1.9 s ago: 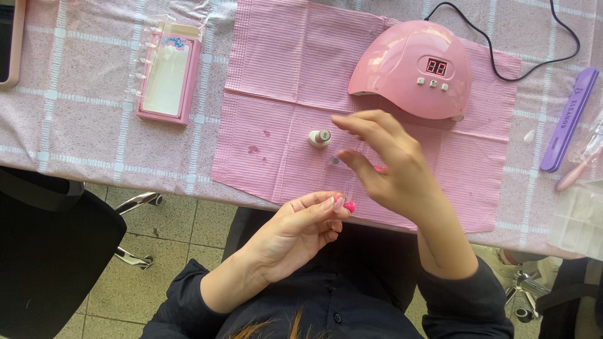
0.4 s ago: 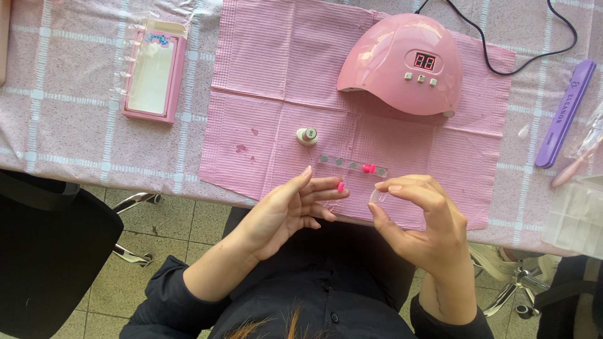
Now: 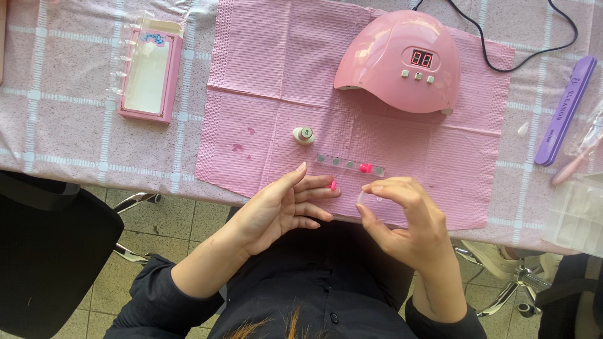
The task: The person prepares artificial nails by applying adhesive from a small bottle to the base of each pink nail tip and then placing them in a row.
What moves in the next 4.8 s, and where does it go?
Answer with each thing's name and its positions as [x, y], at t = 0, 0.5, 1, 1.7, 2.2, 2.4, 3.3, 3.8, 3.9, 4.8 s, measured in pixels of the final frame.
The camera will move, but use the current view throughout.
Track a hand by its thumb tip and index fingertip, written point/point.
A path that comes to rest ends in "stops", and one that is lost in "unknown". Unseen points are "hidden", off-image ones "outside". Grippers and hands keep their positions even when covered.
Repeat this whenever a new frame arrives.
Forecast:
pink nail tip stand: [334, 186] [329, 193] [329, 194] [364, 177] [391, 134] [388, 128] [385, 126] stops
clear artificial nail tip: [361, 198] [347, 198] [346, 200] [420, 193] [420, 159] [412, 148] [403, 132] [394, 126] [393, 127] [389, 124]
left hand: [300, 166]/[333, 181] [302, 178]/[324, 187] [326, 203]/[324, 183] [359, 179]/[362, 175] [386, 140]/[385, 135] [382, 134]/[382, 129] [377, 134]/[379, 128] [377, 139]/[378, 133] [374, 138]/[377, 131] [374, 140]/[377, 128]
right hand: [357, 203]/[372, 191] [344, 204]/[354, 190] [344, 207]/[350, 191] [413, 201]/[445, 189] [417, 164]/[439, 151] [407, 151]/[425, 137] [400, 139]/[420, 132] [393, 134]/[409, 130] [392, 134]/[406, 130] [384, 131]/[396, 121]

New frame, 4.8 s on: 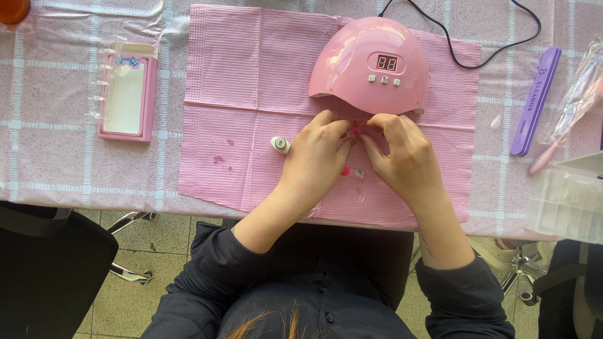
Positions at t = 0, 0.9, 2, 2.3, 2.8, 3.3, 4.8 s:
left hand: [350, 143]/[352, 132] [351, 139]/[352, 129] [357, 137]/[353, 130] [356, 138]/[353, 129] [356, 138]/[353, 134] [357, 138]/[352, 133] [341, 184]/[340, 166]
right hand: [358, 134]/[368, 123] [360, 136]/[366, 123] [378, 135]/[370, 124] [377, 135]/[370, 124] [379, 135]/[371, 124] [379, 134]/[370, 125] [376, 203]/[367, 198]

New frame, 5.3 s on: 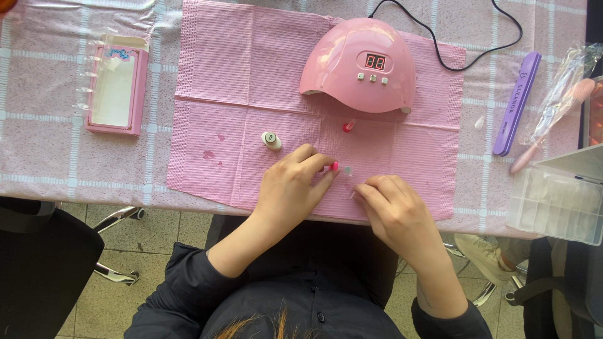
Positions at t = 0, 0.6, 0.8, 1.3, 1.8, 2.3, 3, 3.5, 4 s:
pink nail tip stand: [334, 167] [328, 171] [325, 185] [327, 195] [326, 199] [324, 202] [324, 207] stops
clear artificial nail tip: [352, 194] [367, 190] [354, 196] [327, 195] [328, 198] hidden hidden hidden [328, 213]
left hand: [333, 174]/[332, 166] [327, 176]/[326, 173] [329, 188]/[329, 178] [325, 201]/[331, 193] [323, 210]/[331, 196] [318, 217]/[333, 191] [319, 203]/[334, 194] stops
right hand: [365, 195]/[359, 190] [366, 197]/[365, 194] [351, 199]/[354, 200] [333, 200]/[325, 204] [330, 203]/[321, 205] [331, 208]/[321, 207] [331, 213]/[312, 214] [330, 212]/[315, 217] [324, 212]/[334, 215]

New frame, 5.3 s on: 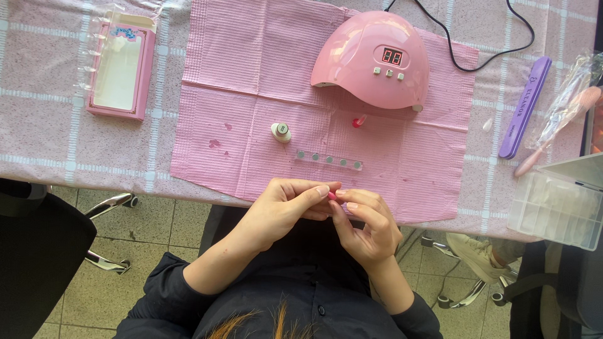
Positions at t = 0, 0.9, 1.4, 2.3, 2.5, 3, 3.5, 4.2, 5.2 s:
pink nail tip stand: [332, 197] [315, 192] [305, 195] [303, 191] [303, 191] [303, 190] [313, 198] [317, 198] [318, 201]
clear artificial nail tip: [344, 206] [323, 193] hidden hidden hidden hidden [320, 200] [323, 198] hidden
bottle cap with brush: [282, 129] [282, 129] [280, 127] [298, 113] [296, 111] [327, 134] [338, 175] [339, 176] [338, 183]
left hand: [326, 189]/[340, 183] [288, 167]/[324, 177] [313, 218]/[315, 188] [309, 208]/[311, 185] [308, 209]/[311, 184] [308, 209]/[312, 186] [320, 214]/[324, 196] [321, 212]/[327, 198] [324, 213]/[329, 203]
right hand: [327, 200]/[348, 207] [294, 140]/[288, 122] [271, 132]/[264, 126] [284, 115]/[281, 101] [281, 114]/[279, 100] [309, 130]/[314, 114] [322, 176]/[326, 162] [323, 176]/[329, 165] [324, 182]/[328, 175]

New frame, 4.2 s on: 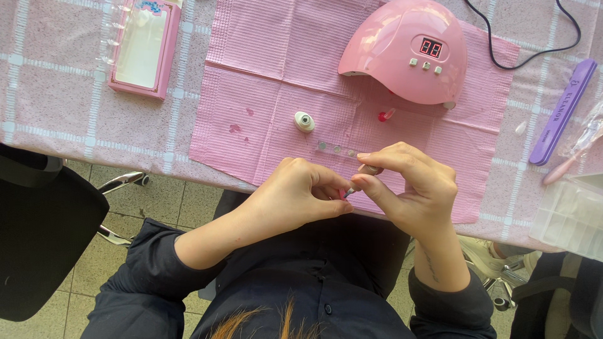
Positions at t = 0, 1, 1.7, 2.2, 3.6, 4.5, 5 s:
pink nail tip stand: [342, 193] [344, 196] [349, 198] [351, 198] [350, 179] [352, 170] hidden
bottle cap with brush: [367, 171] [366, 178] [378, 176] [374, 181] [396, 171] [387, 171] [395, 178]
left hand: [347, 208]/[352, 194] [349, 209]/[354, 199] [350, 208]/[357, 200] [354, 209]/[361, 203] [352, 189]/[361, 173] [349, 183]/[357, 160] [360, 188]/[375, 166]
right hand: [354, 171]/[361, 160] [354, 178]/[360, 171] [365, 175]/[372, 166] [362, 178]/[368, 170] [393, 168]/[401, 154] [399, 161]/[389, 155] [411, 167]/[392, 163]

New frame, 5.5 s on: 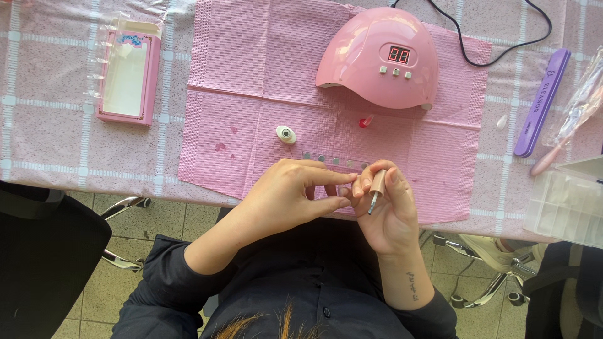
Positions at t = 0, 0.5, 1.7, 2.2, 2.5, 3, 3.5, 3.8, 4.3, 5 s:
bottle cap with brush: [379, 183] [378, 181] [376, 192] [372, 192] [377, 196] stops
left hand: [345, 201]/[355, 177] [345, 207]/[354, 174] [337, 207]/[335, 196] [335, 210]/[333, 199] [336, 209]/[335, 200] [337, 206]/[329, 200] [337, 203]/[329, 198] [337, 204]/[328, 199] [338, 204]/[329, 199] [337, 210]/[332, 203]
right hand: [393, 171]/[374, 167] [394, 171]/[372, 167] [373, 193]/[381, 178] [363, 194]/[380, 181] [369, 195]/[385, 183] [362, 198]/[382, 188] [359, 193]/[379, 185] [357, 200]/[376, 189] [361, 203]/[383, 191] [363, 199]/[378, 187]

